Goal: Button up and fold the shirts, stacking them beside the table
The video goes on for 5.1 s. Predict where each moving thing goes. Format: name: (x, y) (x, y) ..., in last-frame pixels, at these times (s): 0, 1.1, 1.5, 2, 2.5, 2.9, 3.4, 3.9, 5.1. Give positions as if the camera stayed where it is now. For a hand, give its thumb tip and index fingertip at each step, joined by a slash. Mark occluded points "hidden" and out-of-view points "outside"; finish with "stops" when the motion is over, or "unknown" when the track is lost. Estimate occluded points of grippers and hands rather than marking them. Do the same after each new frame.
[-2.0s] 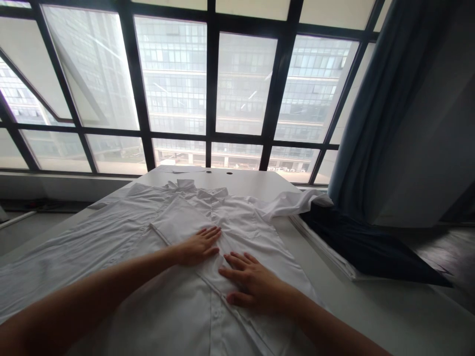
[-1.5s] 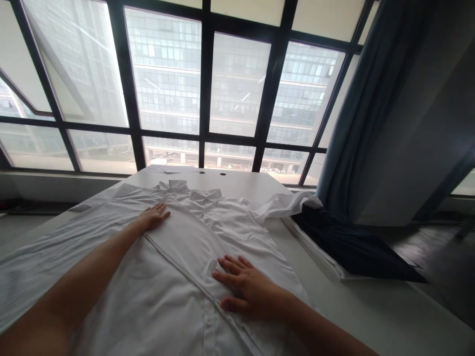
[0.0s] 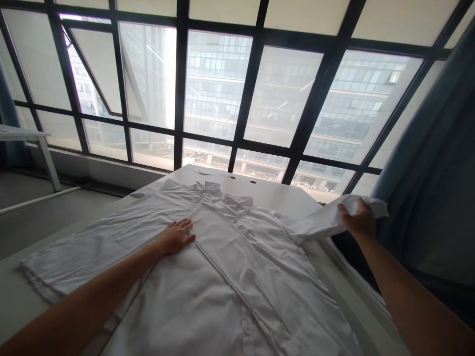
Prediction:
white long-sleeved shirt: (234, 267) (236, 287) (237, 286) (236, 285) (236, 282) (231, 282) (227, 281) (230, 281) (226, 257)
left hand: (194, 236)/(194, 225) (187, 257)/(156, 263) (198, 258)/(190, 263) (178, 288)/(159, 286) (212, 261)/(193, 266) (204, 290)/(208, 273) (192, 287)/(198, 282) (225, 303)/(237, 280) (224, 305)/(242, 284)
right hand: (317, 206)/(323, 195) (249, 287)/(245, 278) (256, 278)/(254, 261) (255, 295)/(245, 287) unknown

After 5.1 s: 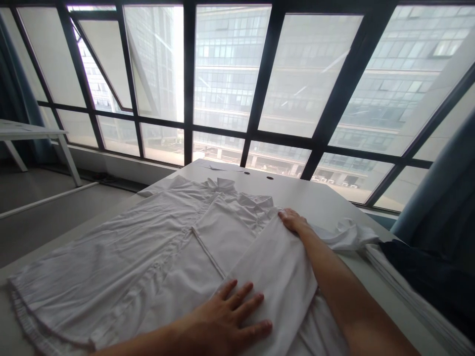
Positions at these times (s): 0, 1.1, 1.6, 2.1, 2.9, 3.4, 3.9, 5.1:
white long-sleeved shirt: (245, 272) (256, 282) (275, 307) (278, 311) (327, 343) outside (300, 341) outside
left hand: outside/(274, 328) outside/(273, 329) (222, 293)/(211, 281) (196, 304)/(182, 283) (292, 350)/outside outside outside outside
right hand: (280, 212)/(283, 209) (287, 239)/(287, 228) (343, 301)/(343, 282) (365, 307)/(370, 303) (397, 338)/(412, 345) (408, 346)/outside outside outside

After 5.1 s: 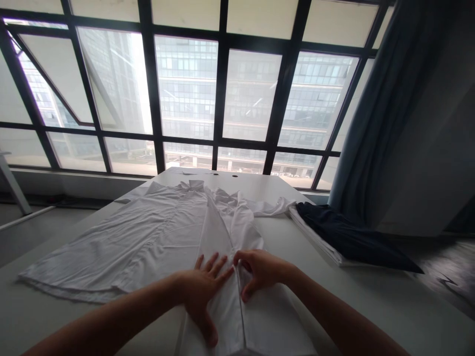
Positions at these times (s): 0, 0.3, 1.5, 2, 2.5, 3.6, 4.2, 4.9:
white long-sleeved shirt: (236, 259) (235, 261) (230, 245) (230, 244) (230, 243) (231, 243) (239, 243) (237, 246)
left hand: outside/(234, 269) (215, 262)/(222, 255) (221, 191)/(219, 191) (217, 193)/(212, 195) (216, 195)/(214, 194) (239, 195)/(234, 197) (246, 195)/(246, 191) (257, 212)/(253, 206)
right hand: (246, 304)/(235, 268) (228, 278)/(230, 271) unknown

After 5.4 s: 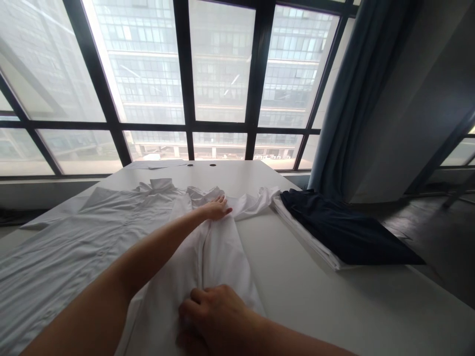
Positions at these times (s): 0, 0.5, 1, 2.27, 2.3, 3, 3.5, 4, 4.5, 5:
white long-sleeved shirt: (206, 263) (203, 274) (202, 277) (210, 279) (210, 278) (196, 296) (203, 262) (205, 257) stops
left hand: (231, 209)/(228, 201) (212, 222)/(214, 221) (216, 233)/(215, 220) outside outside/(194, 353) (152, 313)/(165, 310) (165, 269)/(169, 268) (176, 213)/(175, 218) (173, 224)/(167, 218) (161, 275)/(160, 249)
right hand: (177, 349)/(188, 322) (180, 347)/(183, 319) (179, 351)/(185, 325) (247, 247)/(239, 238) (247, 248)/(239, 238) (230, 284)/(231, 287) (230, 258)/(243, 269) (234, 236)/(237, 238) (237, 238)/(241, 226) (238, 240)/(241, 227)

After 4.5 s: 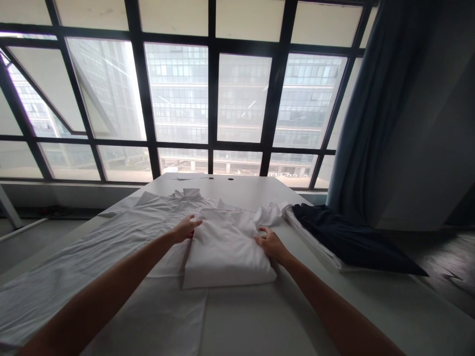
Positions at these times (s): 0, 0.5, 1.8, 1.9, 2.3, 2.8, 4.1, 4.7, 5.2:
white long-sleeved shirt: (229, 249) (229, 248) (229, 246) (228, 246) (230, 246) (235, 248) (227, 271) (227, 271) (229, 265)
left hand: (204, 221)/(198, 217) (201, 252)/(196, 238) (222, 272)/(226, 253) (224, 276)/(226, 250) (216, 304)/(225, 265) (213, 279)/(220, 284) (222, 238)/(221, 226) (235, 237)/(237, 228) (232, 233)/(232, 221)
right hand: (254, 237)/(257, 229) (255, 238)/(257, 229) (231, 251)/(231, 232) (223, 259)/(223, 239) (240, 247)/(247, 231) (252, 238)/(256, 222) (229, 259)/(227, 243) (230, 258)/(231, 241) (243, 242)/(248, 232)

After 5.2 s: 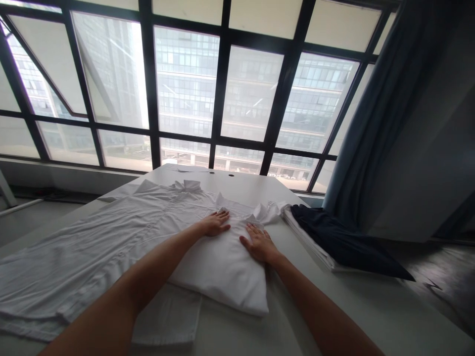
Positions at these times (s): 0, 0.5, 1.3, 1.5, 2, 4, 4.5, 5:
white long-sleeved shirt: (225, 257) (226, 256) (226, 259) (223, 260) (221, 260) (282, 215) stops
white long-sleeved shirt: (119, 242) (119, 242) (119, 242) (119, 242) (119, 242) (126, 235) (137, 229) (208, 242)
left hand: (230, 226)/(231, 215) (217, 217)/(212, 209) (222, 266)/(234, 253) (203, 238)/(205, 226) (197, 235)/(201, 229) (203, 240)/(205, 232) (217, 247)/(218, 237) (213, 237)/(216, 225)

